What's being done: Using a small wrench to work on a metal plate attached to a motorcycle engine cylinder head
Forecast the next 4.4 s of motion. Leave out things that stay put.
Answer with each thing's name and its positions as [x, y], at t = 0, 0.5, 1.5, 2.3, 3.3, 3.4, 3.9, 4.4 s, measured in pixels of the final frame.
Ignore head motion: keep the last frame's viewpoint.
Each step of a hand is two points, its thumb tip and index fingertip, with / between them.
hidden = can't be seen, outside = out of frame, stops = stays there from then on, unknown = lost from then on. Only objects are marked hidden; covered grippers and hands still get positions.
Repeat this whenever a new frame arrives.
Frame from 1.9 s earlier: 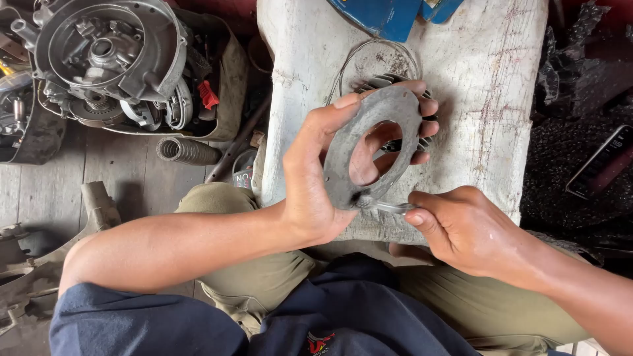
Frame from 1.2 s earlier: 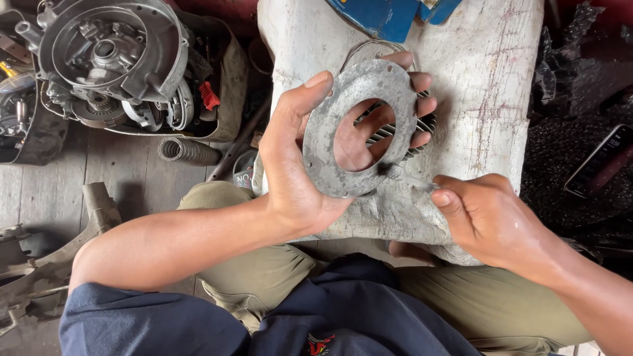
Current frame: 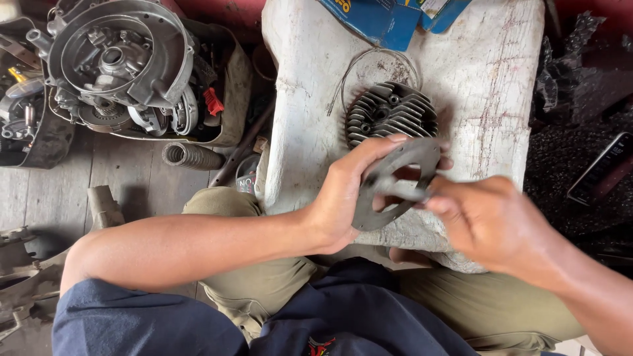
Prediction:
small silver brush-like tool: [404, 190] [390, 198] [412, 165] [378, 205] [396, 182] [412, 168] [409, 170] [379, 203]
left hand: [398, 137]/[445, 145] [400, 129]/[446, 143] [394, 124]/[444, 137] [397, 135]/[447, 150] stops
right hand: [434, 199]/[437, 217] [416, 208]/[420, 218] [433, 175]/[426, 209] [407, 215]/[427, 239] [423, 187]/[424, 214] [433, 180]/[430, 209] [430, 179]/[426, 212] [406, 212]/[425, 229]

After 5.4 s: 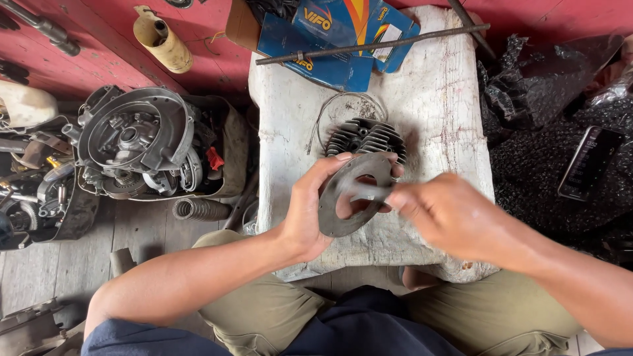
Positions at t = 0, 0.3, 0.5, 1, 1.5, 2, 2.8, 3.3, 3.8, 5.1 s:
small silver brush-like tool: [372, 192] [365, 204] [358, 214] [377, 178] [355, 211] [372, 183] [366, 203] [371, 193] [372, 196] [368, 200]
left hand: [347, 154]/[396, 163] [348, 154]/[395, 163] [348, 156]/[393, 163] [346, 157]/[392, 161] [353, 155]/[390, 166] [351, 153]/[382, 159] [356, 160]/[393, 167] [354, 156]/[389, 167] [359, 165]/[395, 175] [358, 159]/[391, 171]
right hand: [391, 198]/[405, 228] [383, 205]/[405, 238] [375, 220]/[408, 243] [396, 187]/[420, 223] [374, 206]/[399, 239] [399, 185]/[400, 215] [389, 196]/[394, 213] [395, 191]/[408, 231] [398, 186]/[410, 223] [391, 192]/[395, 212]

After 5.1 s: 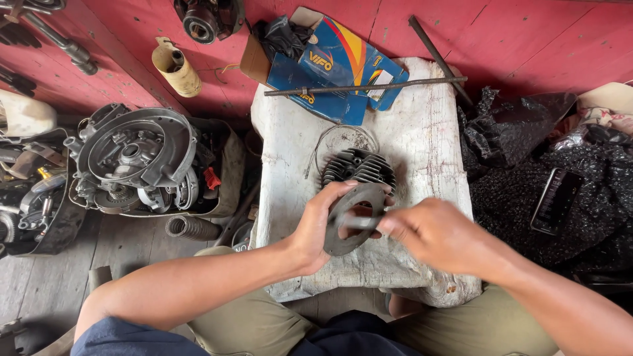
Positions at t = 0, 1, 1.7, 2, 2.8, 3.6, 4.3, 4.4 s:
small silver brush-like tool: [362, 222] [359, 226] [356, 237] [360, 226] [373, 198] [354, 234] [372, 202] [358, 234]
right hand: [384, 216]/[386, 234] [380, 218]/[386, 246] [380, 221]/[391, 251] [379, 216]/[392, 251] [390, 203]/[406, 246] [381, 220]/[386, 249] [396, 203]/[391, 225] [380, 231]/[380, 250]

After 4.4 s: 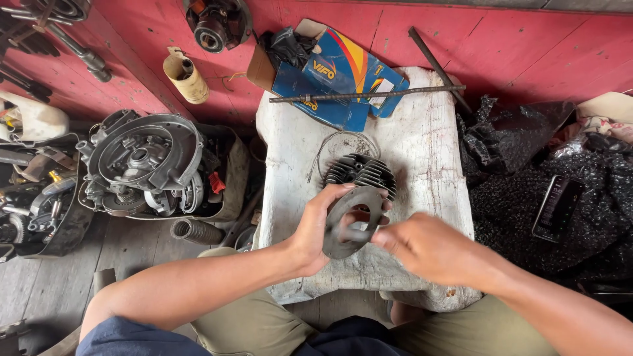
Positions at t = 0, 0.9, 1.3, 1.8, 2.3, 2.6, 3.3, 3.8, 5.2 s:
small silver brush-like tool: [358, 235] [364, 226] [355, 239] [362, 229] [371, 214] [376, 211] [367, 227] [368, 224] [356, 256]
left hand: [353, 185]/[382, 194] [356, 186]/[382, 199] [353, 189]/[383, 202] [353, 189]/[387, 201] [360, 184]/[391, 196] [361, 186]/[388, 201] [361, 188]/[386, 205] stops
right hand: [380, 233]/[380, 252] [385, 219]/[384, 237] [379, 216]/[385, 244] [376, 221]/[380, 243] [388, 209]/[392, 232] [385, 213]/[395, 243] [384, 218]/[395, 250] [384, 215]/[392, 241] [376, 256]/[403, 265]

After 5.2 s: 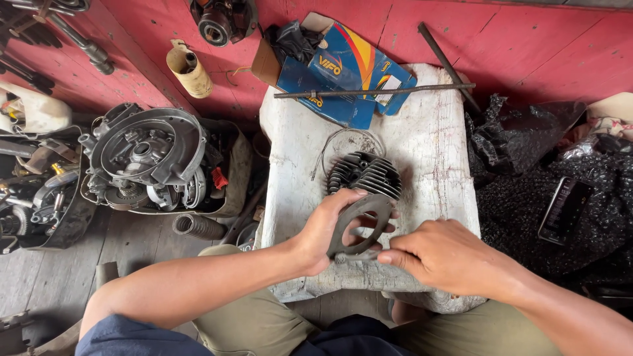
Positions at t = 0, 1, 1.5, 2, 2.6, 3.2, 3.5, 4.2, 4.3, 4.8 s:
small silver brush-like tool: [361, 256] [374, 224] [363, 250] [373, 227] [374, 230] [370, 233] [365, 242] [362, 245] [358, 251] [360, 241]
right hand: [382, 257]/[409, 266] [392, 218]/[392, 233] [381, 241]/[398, 258] [386, 223]/[400, 251] [392, 223]/[398, 241] [388, 227]/[393, 246] [384, 245]/[393, 258] [379, 249]/[404, 260] [377, 252]/[409, 263] [380, 234]/[404, 255]

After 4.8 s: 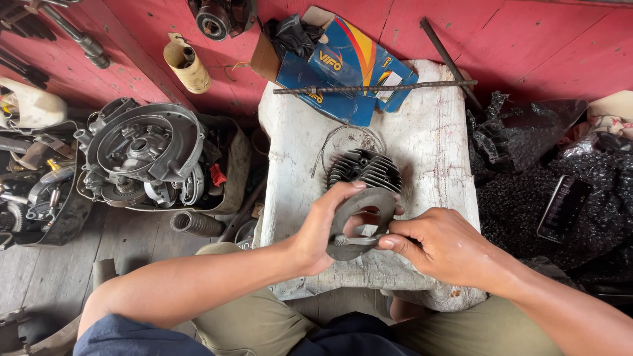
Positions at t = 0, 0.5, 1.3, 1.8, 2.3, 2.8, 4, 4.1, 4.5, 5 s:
gray metal ring plate: [361, 223] [360, 225] [359, 226] [362, 230] [360, 224] [361, 225] [361, 221] [361, 221] [360, 215] [347, 207]
small silver brush-like tool: [361, 240] [365, 239] [381, 215] [363, 245] [360, 251] [377, 220] [379, 217] [363, 250] [367, 238] [356, 247]
left hand: [363, 184]/[395, 200] [367, 191]/[394, 208] [363, 189]/[398, 202] [368, 194]/[397, 215] [362, 188]/[395, 208] [372, 185]/[398, 196] [361, 184]/[396, 200] [362, 185]/[397, 199] [358, 181]/[394, 189] [333, 171]/[376, 172]
right hand: [382, 233]/[405, 254] [385, 227]/[387, 243] [401, 220]/[422, 240] [386, 246]/[400, 256] [382, 252]/[412, 265] [394, 212]/[401, 243] [400, 221]/[424, 242] [384, 252]/[409, 265] [391, 240]/[398, 250] [375, 247]/[407, 266]

